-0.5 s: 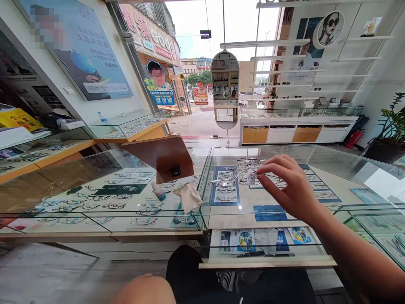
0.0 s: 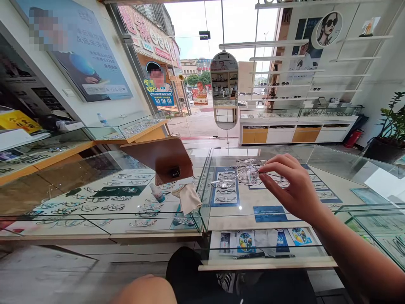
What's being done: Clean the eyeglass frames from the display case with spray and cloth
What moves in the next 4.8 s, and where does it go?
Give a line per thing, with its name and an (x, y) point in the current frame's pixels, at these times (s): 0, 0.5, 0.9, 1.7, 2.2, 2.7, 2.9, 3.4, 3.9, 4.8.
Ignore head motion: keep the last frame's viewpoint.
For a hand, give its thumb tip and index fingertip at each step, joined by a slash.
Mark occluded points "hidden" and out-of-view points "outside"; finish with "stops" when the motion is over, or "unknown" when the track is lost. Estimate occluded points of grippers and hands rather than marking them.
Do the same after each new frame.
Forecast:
thin silver-rimmed eyeglasses: (247, 175) (256, 179) (247, 194) (263, 187) (282, 168) (276, 164) (275, 164) hidden hidden hidden
brown-rimmed eyeglasses: hidden hidden hidden hidden hidden hidden hidden hidden (273, 162) (255, 182)
right hand: (261, 176)/(259, 177) (260, 177)/(258, 180) (249, 190)/(248, 193) (265, 182)/(267, 185) (282, 163)/(283, 165) (279, 162)/(280, 164) (279, 162)/(279, 164) (285, 152)/(284, 153) (279, 149)/(277, 151) (258, 162)/(258, 168)

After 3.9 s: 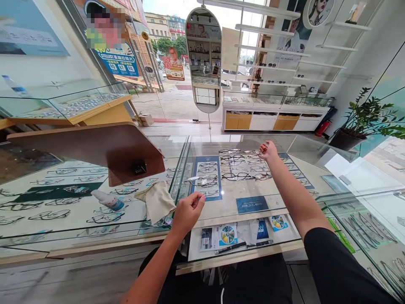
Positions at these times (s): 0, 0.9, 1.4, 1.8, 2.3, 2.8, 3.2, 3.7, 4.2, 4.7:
brown-rimmed eyeglasses: (258, 155) (241, 185) (224, 198) (222, 198) (223, 196) (233, 186) (229, 207) (232, 238) (241, 230) (241, 221)
small white and blue spray bottle: (109, 200) (109, 200) (109, 200) (109, 200) (109, 200) (109, 200) (109, 200) (109, 200) (109, 200) (123, 218)
left hand: (204, 197)/(202, 204) (216, 200)/(216, 200) (220, 199)/(220, 198) (218, 198)/(217, 199) (208, 195)/(207, 197) (198, 198)/(191, 200) (219, 208)/(220, 202) (191, 210)/(197, 207) (119, 201)/(91, 201) (112, 205)/(130, 210)
right hand: (265, 140)/(262, 142) (246, 161)/(246, 169) (233, 180)/(237, 190) (226, 194)/(228, 192) (227, 193)/(230, 193) (237, 186)/(239, 187) (232, 215)/(236, 215) (232, 237)/(234, 237) (247, 231)/(247, 232) (244, 226)/(244, 219)

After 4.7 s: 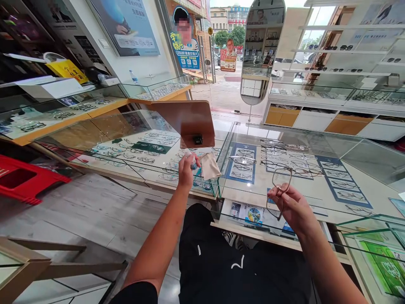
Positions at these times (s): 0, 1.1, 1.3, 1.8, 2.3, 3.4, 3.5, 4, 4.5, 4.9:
brown-rimmed eyeglasses: (278, 193) (264, 196) (263, 196) (266, 188) (280, 186) (284, 183) (284, 183) (295, 189) (281, 188) (271, 192)
small white and blue spray bottle: (193, 164) (249, 184) (249, 184) (247, 197) (186, 150) (180, 153) stops
beige cleaning cloth: (209, 165) (209, 165) (209, 165) (209, 165) (209, 165) (214, 168) (214, 169) (209, 170) (220, 176) (235, 185)
left hand: (191, 152)/(196, 161) (259, 175)/(245, 192) (259, 175)/(245, 192) (260, 192)/(244, 206) (193, 151)/(189, 152) (210, 157)/(208, 158) (216, 158)/(212, 159) (215, 158)/(209, 157) unknown
right hand: (282, 196)/(281, 193) (266, 196)/(268, 201) (265, 196)/(266, 200) (269, 185)/(270, 191) (281, 185)/(282, 190) (286, 182)/(286, 186) (286, 183)/(286, 187) (298, 190)/(296, 191) (284, 188)/(284, 192) (273, 191)/(274, 196)

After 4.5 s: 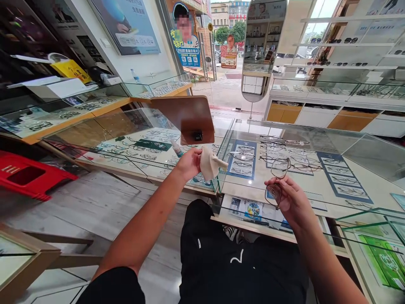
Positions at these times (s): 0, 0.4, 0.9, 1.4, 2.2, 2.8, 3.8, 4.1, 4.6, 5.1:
brown-rimmed eyeglasses: (277, 181) (266, 184) (259, 188) (254, 187) (256, 187) (260, 189) (270, 182) (267, 182) (266, 178) (265, 178)
beige cleaning cloth: (216, 170) (231, 179) (242, 183) (248, 182) (253, 181) (261, 181) (270, 197) (268, 197) (266, 194) (265, 193)
right hand: (279, 180)/(280, 185) (268, 183)/(270, 189) (261, 190)/(262, 195) (255, 191)/(252, 194) (257, 189)/(254, 192) (262, 191)/(257, 195) (270, 181)/(271, 186) (268, 181)/(268, 186) stops

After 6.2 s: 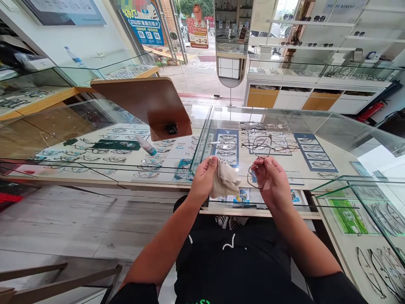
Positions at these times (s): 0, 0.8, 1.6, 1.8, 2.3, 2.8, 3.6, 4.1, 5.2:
brown-rimmed eyeglasses: (259, 162) (255, 173) (239, 160) (241, 131) hidden hidden hidden outside (247, 135)
beige cleaning cloth: (225, 180) (172, 153) stops
right hand: (264, 159)/(261, 165) (259, 169)/(255, 175) (261, 173)/(256, 158) (261, 155)/(271, 125) unknown

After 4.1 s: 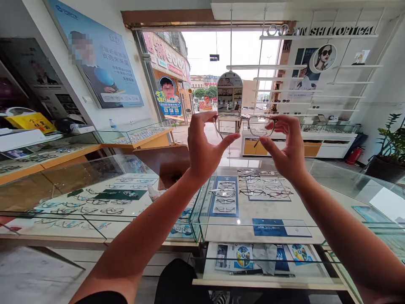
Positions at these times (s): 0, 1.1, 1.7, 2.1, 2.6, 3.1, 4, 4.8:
brown-rimmed eyeglasses: (245, 125) (243, 182) (242, 185) (241, 186) (241, 186) (242, 185) (243, 186) (246, 191)
left hand: (240, 139)/(217, 117) (242, 187)/(227, 173) (240, 189)/(226, 176) (241, 192)/(225, 178) (241, 191)/(225, 178) (242, 192)/(227, 179) (243, 192)/(230, 178) (248, 198)/(239, 181)
right hand: (258, 142)/(271, 120) (254, 187)/(259, 174) (252, 190)/(257, 176) (251, 191)/(257, 177) (252, 191)/(257, 177) (261, 186)/(259, 176) (262, 181)/(258, 180) (250, 191)/(250, 194)

